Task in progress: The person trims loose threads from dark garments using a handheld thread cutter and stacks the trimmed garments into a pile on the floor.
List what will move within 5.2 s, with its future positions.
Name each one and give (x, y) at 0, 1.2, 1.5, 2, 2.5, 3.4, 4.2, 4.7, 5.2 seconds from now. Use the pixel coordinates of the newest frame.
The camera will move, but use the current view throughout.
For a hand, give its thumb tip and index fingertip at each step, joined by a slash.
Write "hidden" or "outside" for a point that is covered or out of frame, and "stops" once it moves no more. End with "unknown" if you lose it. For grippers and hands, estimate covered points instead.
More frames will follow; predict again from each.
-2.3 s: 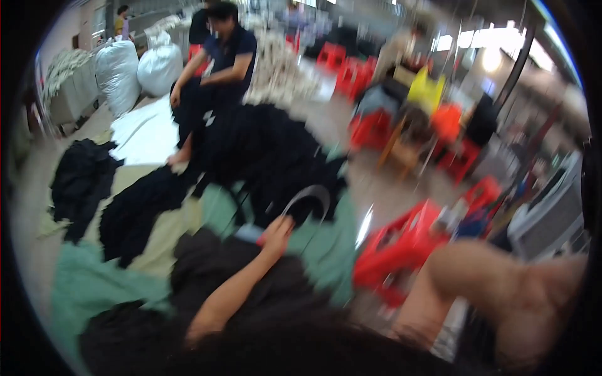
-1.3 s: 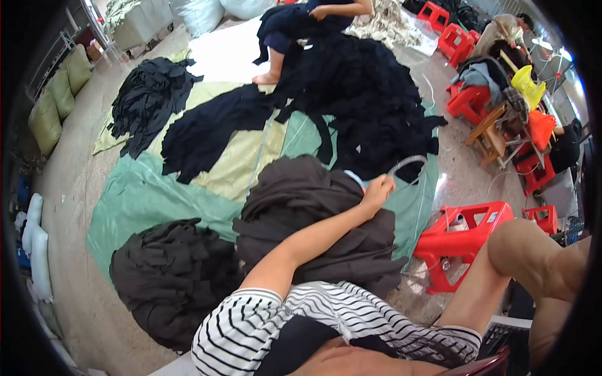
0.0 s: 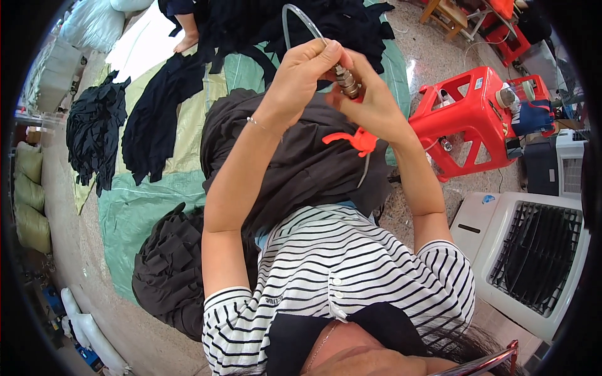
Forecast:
orange-handled tool with metal tip and hose: (363, 137) (393, 149) (538, 145) (529, 51) (471, 74) (391, 140) (370, 106) (361, 113) (414, 86)
dark brown garment: hidden (314, 178) (357, 161) (276, 171) (274, 112) (311, 162) (299, 154) (285, 148) (289, 146)
left hand: (340, 43)/(349, 66) (275, 218)/(256, 196) (303, 198)/(270, 169) (169, 213)/(158, 184) (214, 218)/(215, 213) (308, 122)/(312, 109) (273, 134)/(254, 126) (268, 167)/(251, 154) (205, 167)/(214, 149)
right hand: (331, 96)/(336, 51) (377, 160)/(388, 144) (498, 118)/(518, 111) (500, 42)/(510, 31) (444, 81)/(449, 64) (382, 154)/(398, 141) (364, 112)/(365, 91) (363, 135)/(356, 93) (400, 107)/(400, 64)

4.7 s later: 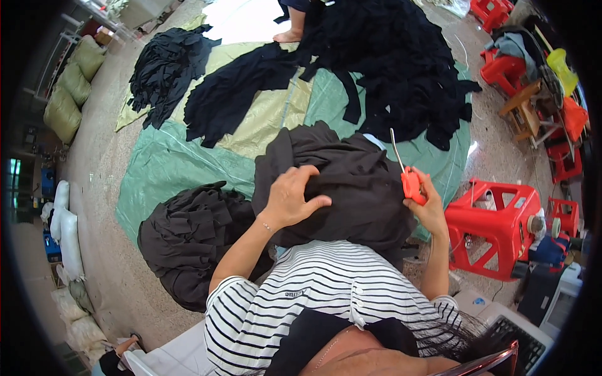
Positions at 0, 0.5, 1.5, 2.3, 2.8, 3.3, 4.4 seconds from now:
orange-handled tool with metal tip and hose: (412, 185) (461, 187) (404, 210) (436, 194) (402, 171) (413, 187) (411, 230)
dark brown garment: (339, 183) (347, 188) (331, 194) (320, 185) (320, 185) (320, 185) (342, 197)
left hand: (322, 195)/(313, 179) (280, 177)/(297, 170) (349, 213)/(351, 206) (329, 195)/(328, 182) (251, 183)/(248, 179) (265, 126)/(247, 107) (358, 186)/(362, 181)
right hand: (405, 203)/(415, 167) (444, 198)/(460, 165) (394, 224)/(403, 191) (424, 199)/(432, 194) (393, 175)/(403, 168) (405, 187)/(415, 182) (403, 237)/(419, 232)

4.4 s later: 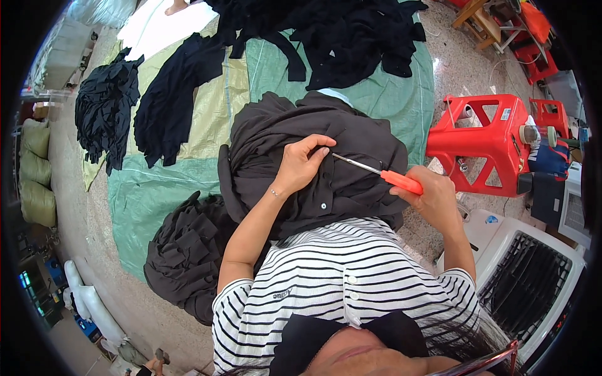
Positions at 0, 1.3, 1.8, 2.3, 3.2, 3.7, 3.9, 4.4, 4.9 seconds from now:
orange-handled tool with metal tip and hose: (401, 182) (399, 190) (402, 192) (415, 201) (455, 166) (439, 145) (427, 139) (423, 121) (236, 107)
dark brown garment: (315, 164) (294, 176) (295, 166) (299, 167) (306, 147) (279, 147) (284, 155) (188, 197) (126, 248)
left hand: (327, 150)/(329, 143) (299, 164)/(295, 151) (325, 143)/(322, 141) (326, 154)/(323, 160) (345, 198)/(372, 168) (214, 88)/(232, 86) (302, 109)/(288, 86) (116, 204)/(104, 191) (66, 290)/(63, 284)
right hand: (394, 193)/(410, 180) (389, 206)/(396, 171) (395, 204)/(412, 192) (407, 211)/(423, 200) (436, 167)/(442, 159) (431, 141)/(434, 139) (419, 139)/(423, 135) (409, 123)/(411, 113) (241, 117)/(258, 101)

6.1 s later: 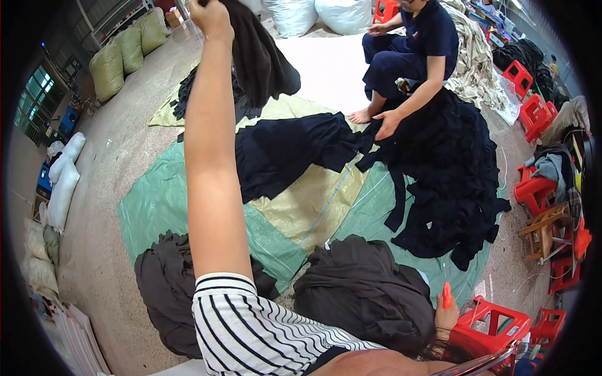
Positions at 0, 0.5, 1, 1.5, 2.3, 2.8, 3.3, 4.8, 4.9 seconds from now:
orange-handled tool with metal tip and hose: (447, 295) (444, 303) (445, 299) (445, 298) (444, 300) (443, 298) (442, 304) (413, 357) (418, 361)
dark brown garment: (259, 56) (279, 127) (204, 123) (158, 200) (223, 192) (251, 145) (285, 106) (428, 310) (428, 310)
left hand: outside (237, 124)/(236, 123) (136, 96)/(128, 92) (77, 152)/(70, 148) (143, 137)/(144, 133) (208, 32)/(208, 29) (305, 88)/(301, 62) (391, 366)/(397, 358) (388, 359)/(399, 348)
right hand: (440, 297)/(447, 301) (438, 302)/(443, 307) (439, 298)/(444, 302) (440, 297)/(444, 300) (438, 300)/(443, 304) (438, 298)/(443, 303) (437, 305)/(442, 308) (402, 353)/(423, 340) (410, 356)/(429, 343)

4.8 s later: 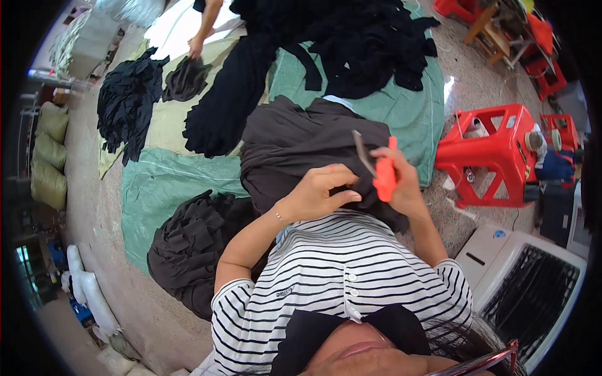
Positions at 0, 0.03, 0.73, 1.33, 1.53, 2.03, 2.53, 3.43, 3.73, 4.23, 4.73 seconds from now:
orange-handled tool with metal tip and hose: (384, 178) (395, 179) (536, 82) (405, 177) (416, 156) (397, 142) (395, 136) (395, 194) (420, 202) (414, 201) (432, 193)
dark brown garment: (315, 150) (314, 149) (348, 39) (307, 157) (307, 157) (323, 154) (308, 154) (311, 160) (313, 153) stops
left hand: (358, 197)/(356, 184) (349, 191)/(347, 170) (109, 48)/(125, 35) (253, 241)/(246, 231) (253, 188)/(249, 186) (304, 95)/(308, 89) (233, 158)/(235, 151) (319, 149)/(322, 147) (343, 159)/(345, 151) (346, 154)/(347, 143) (357, 163)/(360, 152)
right hand: (369, 180)/(375, 150) (381, 179)/(387, 150) (516, 66)/(538, 47) (412, 183)/(405, 156) (410, 166)/(416, 140) (386, 153)/(393, 126) (389, 146)/(398, 116) (389, 204)/(402, 192) (412, 209)/(427, 201) (407, 208)/(426, 207) (417, 199)/(432, 197)

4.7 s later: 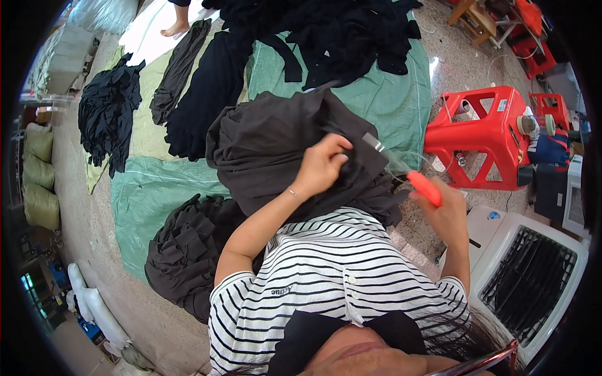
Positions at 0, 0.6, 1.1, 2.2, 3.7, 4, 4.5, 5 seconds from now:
orange-handled tool with metal tip and hose: (424, 188) (394, 182) (393, 170) (446, 144) (427, 98) (424, 106) (419, 132) (392, 160)
dark brown garment: (296, 150) (293, 152) (292, 147) (295, 140) (95, 192) (164, 189) (190, 179) (190, 179)
left hand: (344, 158)/(347, 147) (319, 145)/(319, 138) (320, 136)/(321, 129) (377, 128)/(375, 102) (82, 172)/(83, 168) (202, 173)/(202, 174) (234, 165)/(235, 162) (327, 198)/(327, 179)
right hand: (409, 195)/(425, 192) (388, 191)/(404, 183) (385, 180)/(402, 173) (437, 144)/(441, 140) (417, 103)/(424, 97) (420, 114)/(431, 111) (411, 136)/(419, 132) (385, 164)/(391, 150)

